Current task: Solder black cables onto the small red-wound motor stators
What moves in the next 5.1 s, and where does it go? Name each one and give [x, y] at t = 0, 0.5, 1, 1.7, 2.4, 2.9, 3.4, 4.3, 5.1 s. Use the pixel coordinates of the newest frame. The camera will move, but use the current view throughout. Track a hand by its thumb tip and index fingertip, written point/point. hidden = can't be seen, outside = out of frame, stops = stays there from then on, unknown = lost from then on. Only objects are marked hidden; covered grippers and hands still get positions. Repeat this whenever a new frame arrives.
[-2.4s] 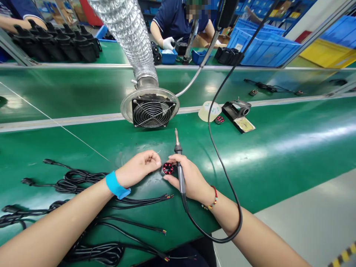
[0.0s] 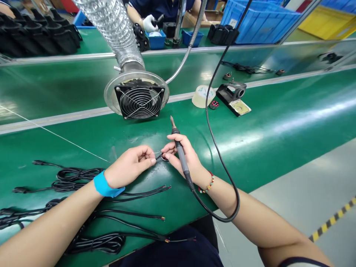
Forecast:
grey soldering iron: [181, 153] [181, 154] [183, 154] [178, 157] [208, 158] [207, 159] [208, 159] [173, 155] [174, 153]
thin solder wire: [78, 146] [77, 146] [80, 146] [78, 144] [90, 145] [94, 147] [96, 148] [87, 145] [88, 142]
bundled black cable: [79, 174] [78, 173] [80, 173] [81, 172] [84, 171] [85, 171] [86, 171] [81, 174] [80, 174]
left hand: [158, 159]/[153, 162] [158, 159]/[153, 161] [159, 154]/[151, 167] [157, 162]/[155, 164] [154, 154]/[153, 157] [155, 153]/[153, 157] stops
right hand: [166, 155]/[168, 139] [164, 157]/[168, 139] [163, 158]/[170, 139] [164, 159]/[165, 144] [183, 150]/[181, 151] [181, 153]/[181, 155] [180, 152]/[179, 152] [163, 153]/[155, 142] [163, 155]/[158, 141]

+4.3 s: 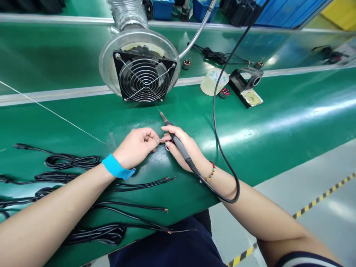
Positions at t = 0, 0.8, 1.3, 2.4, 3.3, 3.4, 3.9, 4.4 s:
grey soldering iron: [179, 145] [181, 143] [184, 143] [222, 161] [200, 151] [194, 150] [182, 147] [182, 148]
red-wound motor stator: [169, 143] [175, 145] [176, 144] [174, 143] [172, 144] [172, 145] [170, 144] [174, 145]
thin solder wire: [78, 128] [78, 124] [84, 119] [100, 129] [97, 130] [95, 129] [82, 127] [85, 122]
bundled black cable: [72, 162] [71, 162] [73, 162] [83, 159] [80, 160] [79, 160] [73, 163] [73, 163]
right hand: [168, 142]/[159, 130] [168, 144]/[164, 128] [170, 143]/[167, 125] [190, 151]/[189, 155] [179, 141]/[174, 126] [176, 140]/[170, 131] [171, 143]/[164, 129] [168, 145]/[163, 131]

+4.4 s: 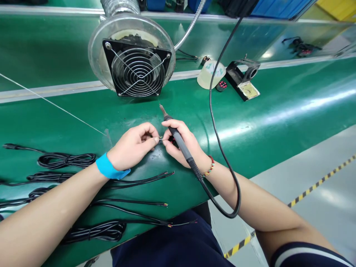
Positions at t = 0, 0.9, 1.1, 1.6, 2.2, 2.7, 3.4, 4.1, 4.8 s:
grey soldering iron: [180, 142] [228, 145] [229, 148] [224, 149] [223, 146] [174, 144] [168, 141] [170, 139] [196, 134]
red-wound motor stator: [171, 139] [170, 139] [170, 139] [170, 139] [170, 139] [168, 140] [163, 138] [158, 133] [153, 128]
thin solder wire: [77, 118] [95, 125] [98, 125] [100, 127] [98, 127] [90, 123] [66, 122] [41, 92] outside
bundled black cable: [67, 160] [67, 160] [67, 160] [67, 160] [67, 160] [67, 160] [60, 164] [65, 160] [80, 161]
left hand: [159, 138]/[157, 140] [158, 142]/[158, 146] [158, 141]/[158, 146] [158, 141]/[158, 145] [159, 140]/[159, 144] [158, 141]/[159, 144] [164, 137]/[154, 140] [164, 143]/[158, 149] [100, 93]/[102, 87]
right hand: [166, 140]/[160, 126] [194, 134]/[190, 131] [198, 141]/[191, 145] [193, 143]/[188, 144] [191, 138]/[189, 130] [167, 143]/[160, 136] [166, 143]/[158, 125] [165, 139]/[158, 126] [187, 130]/[181, 121]

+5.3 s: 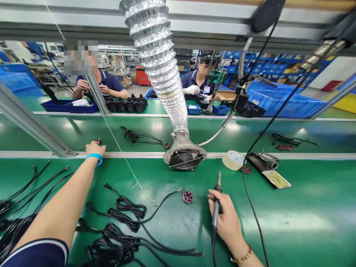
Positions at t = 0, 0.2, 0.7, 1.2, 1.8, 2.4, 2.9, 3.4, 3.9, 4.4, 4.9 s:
grey soldering iron: [216, 205] [215, 204] [213, 202] [212, 200] [221, 210] [305, 226] [277, 227] [210, 214] [194, 199] [235, 210] [209, 220]
thin solder wire: [120, 148] [120, 148] [120, 148] [120, 148] [120, 148] [120, 148] [120, 148] [120, 148] [125, 156] [132, 167] [143, 174]
bundled black cable: [131, 207] [131, 207] [131, 207] [131, 207] [131, 207] [131, 207] [131, 207] [127, 208] [122, 180] [122, 175] [122, 175]
copper-wound motor stator: [98, 142] [98, 142] [98, 142] [146, 148] hidden hidden [227, 195] [227, 195] [227, 195] [226, 198] [195, 209]
copper-wound motor stator: [166, 146] [166, 146] [166, 146] [166, 146] hidden hidden [233, 186] stops
left hand: [105, 142]/[99, 140] [113, 139]/[108, 135] [113, 134]/[109, 129] [143, 150]/[144, 143] unknown
right hand: [211, 200]/[208, 192] [208, 198]/[206, 190] [206, 197]/[205, 189] [208, 196]/[205, 188] [220, 200]/[214, 191] [291, 208]/[287, 200] [252, 208]/[255, 198] [202, 212]/[197, 199] [187, 196]/[187, 183] [227, 207]/[222, 198] [204, 220]/[196, 204]

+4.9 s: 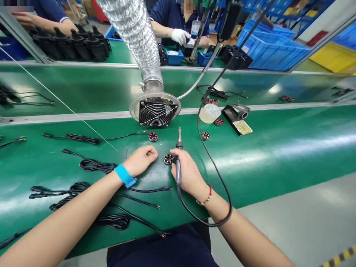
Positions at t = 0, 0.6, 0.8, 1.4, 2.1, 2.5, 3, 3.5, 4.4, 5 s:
grey soldering iron: [179, 165] [173, 169] [173, 170] [180, 167] [178, 165] [177, 168] [184, 163] [190, 162] stops
thin solder wire: [92, 128] [123, 135] [128, 134] [132, 135] [138, 125] [134, 137] [135, 143] [137, 145] [130, 138] [133, 127]
copper-wound motor stator: [169, 159] [164, 167] [163, 167] [167, 164] [168, 162] [167, 164] [172, 159] stops
left hand: [159, 155]/[157, 158] [162, 159]/[158, 164] [163, 157]/[159, 162] [162, 154]/[157, 158] [159, 154]/[159, 158] [162, 156]/[160, 162] [157, 183]/[156, 187] [157, 194]/[154, 199] [158, 165]/[155, 167] [159, 160]/[156, 162]
right hand: [174, 166]/[167, 154] [164, 171]/[160, 159] [164, 172]/[161, 159] [166, 169]/[168, 155] [167, 167]/[167, 154] [168, 168]/[166, 156] [178, 162]/[174, 150] [181, 159]/[179, 150] stops

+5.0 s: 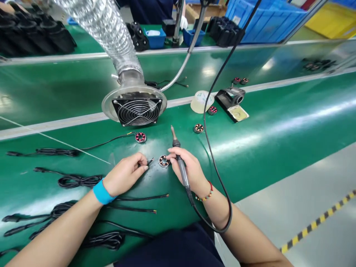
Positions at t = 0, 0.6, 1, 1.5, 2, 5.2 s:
grey soldering iron: [181, 163] [181, 163] [184, 163] [184, 168] [184, 166] [191, 155]
thin solder wire: [81, 150] [78, 148] [56, 138] [12, 208] [11, 190] outside
bundled black cable: [80, 181] [79, 182] [76, 189] stops
bundled black cable: [103, 240] [103, 240] [103, 240] [78, 243] [65, 237] hidden
left hand: [148, 166]/[145, 169] [148, 172]/[149, 173] [140, 161]/[142, 164] [125, 233]/[127, 232] [105, 220]/[108, 219] [88, 147]/[96, 147]
right hand: [172, 159]/[166, 152] [172, 158]/[168, 151] [174, 158]/[170, 151] [173, 164]/[169, 156] [175, 162]/[170, 154] [182, 150]/[179, 144]

